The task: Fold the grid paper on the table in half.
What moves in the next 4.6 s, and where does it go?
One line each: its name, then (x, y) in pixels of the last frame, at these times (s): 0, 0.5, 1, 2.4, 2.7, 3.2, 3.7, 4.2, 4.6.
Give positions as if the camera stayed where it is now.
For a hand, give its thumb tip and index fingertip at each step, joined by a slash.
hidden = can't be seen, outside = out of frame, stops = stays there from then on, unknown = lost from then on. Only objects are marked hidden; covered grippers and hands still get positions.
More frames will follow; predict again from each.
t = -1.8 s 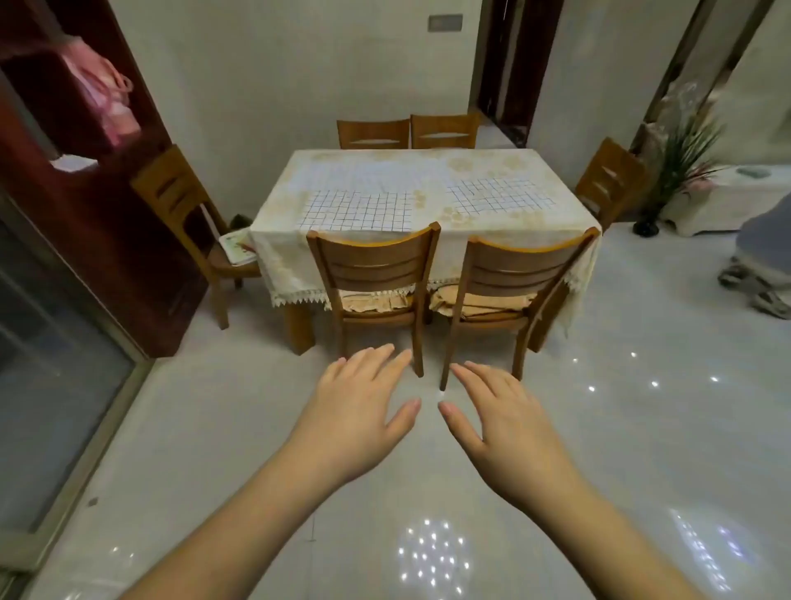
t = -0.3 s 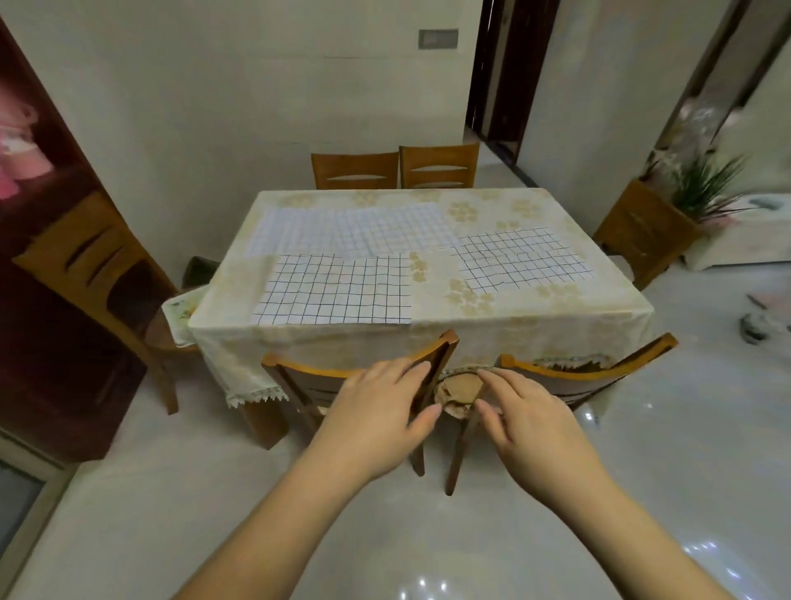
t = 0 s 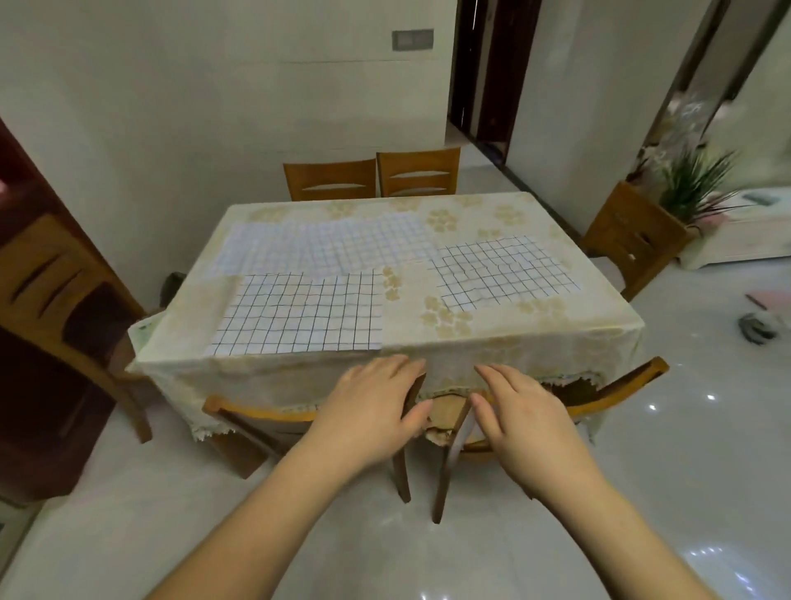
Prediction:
left hand: (433, 395)/(427, 347) (523, 302)/(517, 270) (490, 266)/(491, 246) (488, 277)/(485, 269) (483, 278)/(483, 270) (482, 283)/(483, 276) (462, 260)/(464, 246) (445, 248)/(454, 231) (440, 260)/(438, 261)
right hand: (470, 394)/(476, 364) (544, 300)/(545, 280) (517, 271)/(522, 258) (516, 291)/(520, 297) (520, 288)/(525, 292) (526, 297)/(522, 291) (514, 229)/(506, 221) (519, 208)/(515, 198) (526, 223)/(526, 213)

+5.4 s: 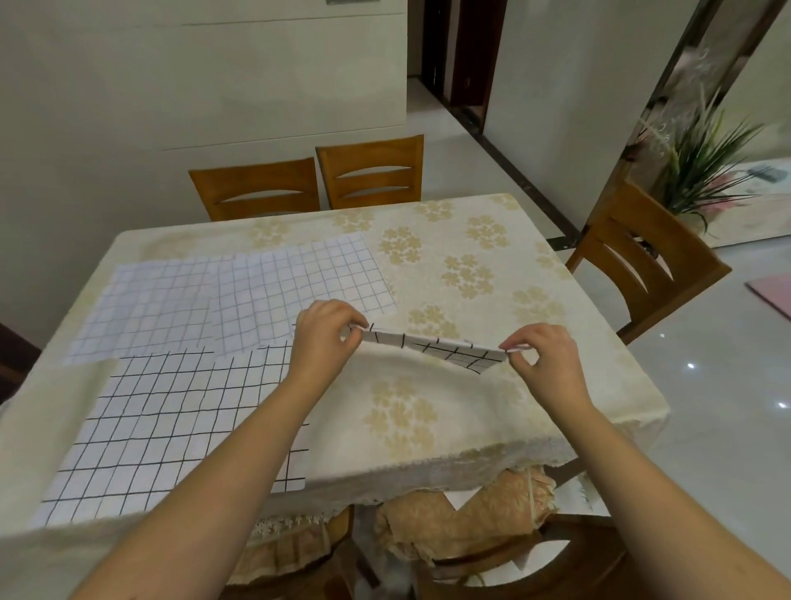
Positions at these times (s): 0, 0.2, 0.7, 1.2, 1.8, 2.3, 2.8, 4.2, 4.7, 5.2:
white sheet with black grid: (435, 350) (414, 366) (423, 369) (421, 370) (426, 372) (424, 376) (419, 392) (389, 417) (381, 421) (383, 431)
left hand: (354, 328)/(364, 328) (354, 384)/(361, 382) (352, 426)/(356, 421) (379, 404)/(387, 409) (390, 405)/(390, 405) (390, 412)/(391, 407) (376, 418)/(381, 417) (341, 434)/(324, 430) (325, 436)/(323, 427) (318, 430)/(318, 431)
right hand: (511, 352)/(503, 349) (494, 416)/(483, 410) (456, 441)/(453, 430) (453, 376)/(452, 372) (452, 328)/(454, 331) (441, 331)/(456, 338) (443, 356)/(447, 361) (430, 467)/(439, 462) (429, 403)/(428, 399) (398, 398)/(409, 389)

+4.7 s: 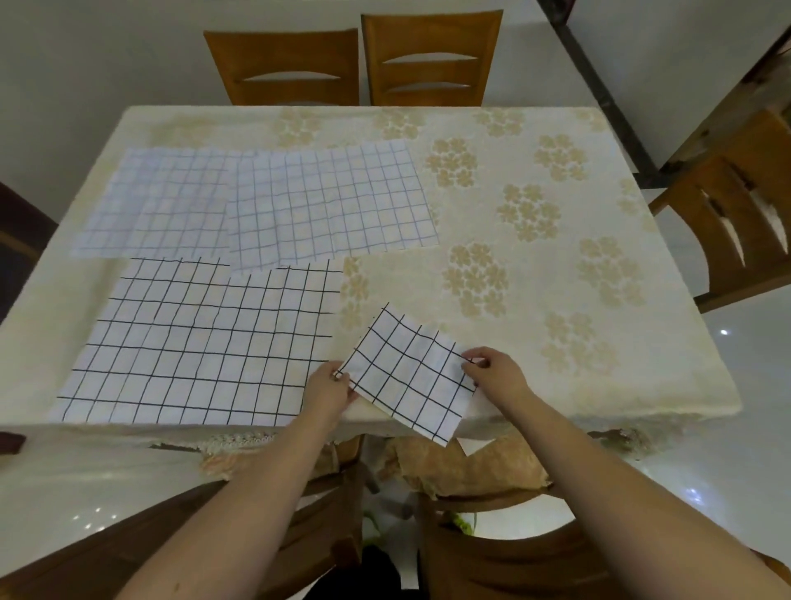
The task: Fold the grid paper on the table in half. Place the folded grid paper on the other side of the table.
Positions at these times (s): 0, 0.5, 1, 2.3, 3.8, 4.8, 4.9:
white sheet with black grid: (407, 371) (407, 380) (402, 377) (426, 373) (406, 416) (641, 578) outside
left hand: (344, 378)/(343, 366) (337, 370)/(337, 370) (329, 359)/(334, 360) (385, 386)/(366, 383) (352, 389)/(361, 384) (571, 489)/(581, 507) (641, 537)/(643, 557)
right hand: (464, 362)/(463, 356) (428, 349)/(441, 339) (422, 351)/(436, 347) (472, 397)/(484, 384) (444, 406)/(438, 406) (754, 599)/(709, 583) outside

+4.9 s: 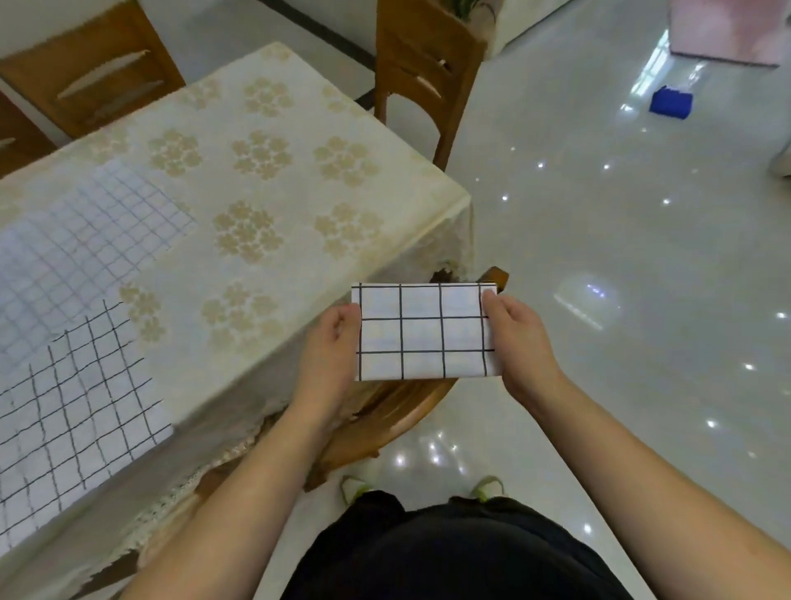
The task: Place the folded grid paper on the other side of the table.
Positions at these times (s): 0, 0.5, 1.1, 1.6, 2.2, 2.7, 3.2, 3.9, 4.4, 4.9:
white sheet with black grid: (425, 330) (610, 341) (620, 273) (604, 215) (628, 164) (639, 118) (584, 59) outside outside outside
left hand: (357, 305)/(371, 317) (541, 302)/(553, 320) (569, 230)/(570, 245) (568, 178)/(551, 208) (583, 158)/(578, 167) (597, 107)/(601, 121) (542, 56)/(543, 71) outside outside outside
right hand: (488, 291)/(470, 310) (690, 314)/(670, 335) (686, 250)/(683, 281) (654, 207)/(644, 214) (667, 147)/(658, 152) (676, 102)/(668, 107) (615, 40)/(613, 49) outside outside outside

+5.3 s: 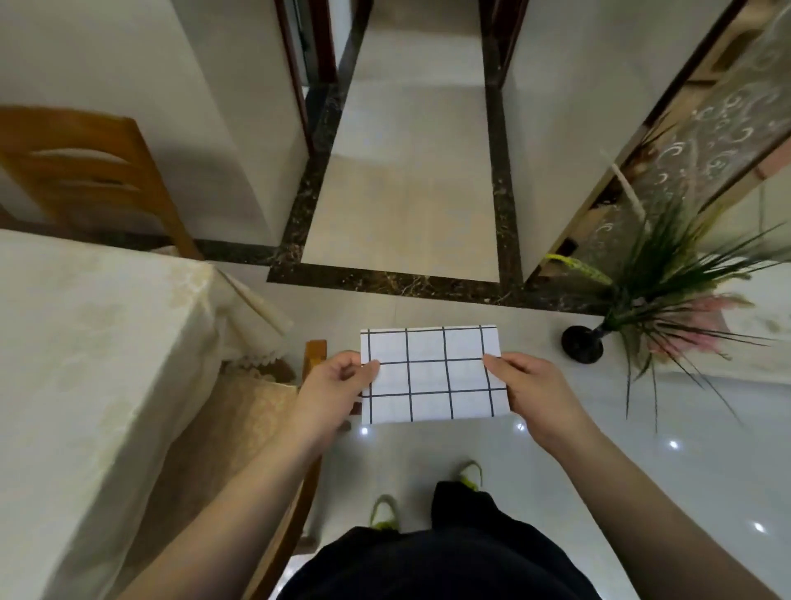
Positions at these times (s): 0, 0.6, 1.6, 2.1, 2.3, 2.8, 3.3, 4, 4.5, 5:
white sheet with black grid: (433, 374) (428, 256) (293, 195) (242, 177) (218, 173) (164, 226) (135, 273) (132, 286) (138, 290) (145, 295)
left hand: (383, 358)/(374, 382) (380, 258)/(389, 266) (253, 208)/(259, 212) (211, 190)/(223, 195) (190, 190)/(203, 192) (157, 251)/(170, 250) (142, 290)/(152, 288) (151, 297)/(164, 296) (155, 268)/(138, 307) (160, 270)/(158, 312)
right hand: (485, 358)/(477, 364) (461, 224)/(458, 230) (306, 157)/(304, 162) (248, 141)/(245, 140) (221, 138)/(220, 138) (141, 189)/(147, 198) (102, 246)/(105, 252) (75, 273)/(77, 281) (137, 273)/(120, 301) (132, 280)/(114, 307)

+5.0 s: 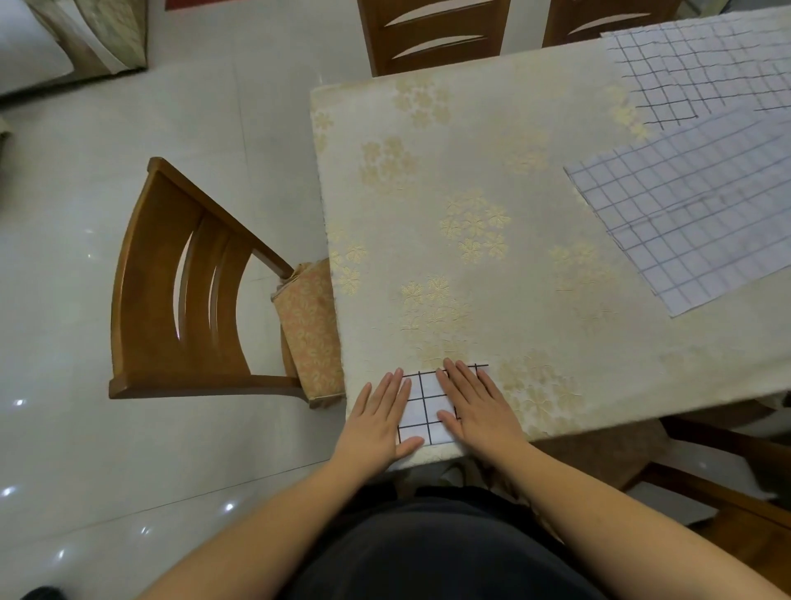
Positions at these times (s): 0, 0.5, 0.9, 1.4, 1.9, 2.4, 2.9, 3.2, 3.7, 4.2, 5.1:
left hand: (418, 437)/(398, 389) (411, 408)/(403, 365) (381, 383)/(369, 364) (341, 449)/(319, 417) (198, 526)/(189, 480) (59, 572)/(55, 516) (7, 445)/(12, 410) outside outside outside (58, 13)/(81, 9)
right hand: (445, 411)/(450, 376) (468, 383)/(474, 355) (443, 393)/(446, 369) (376, 434)/(386, 405) (210, 509)/(230, 464) (73, 544)/(106, 502) outside/(24, 386) outside/(15, 349) outside/(5, 291) outside/(15, 199) outside/(99, 3)

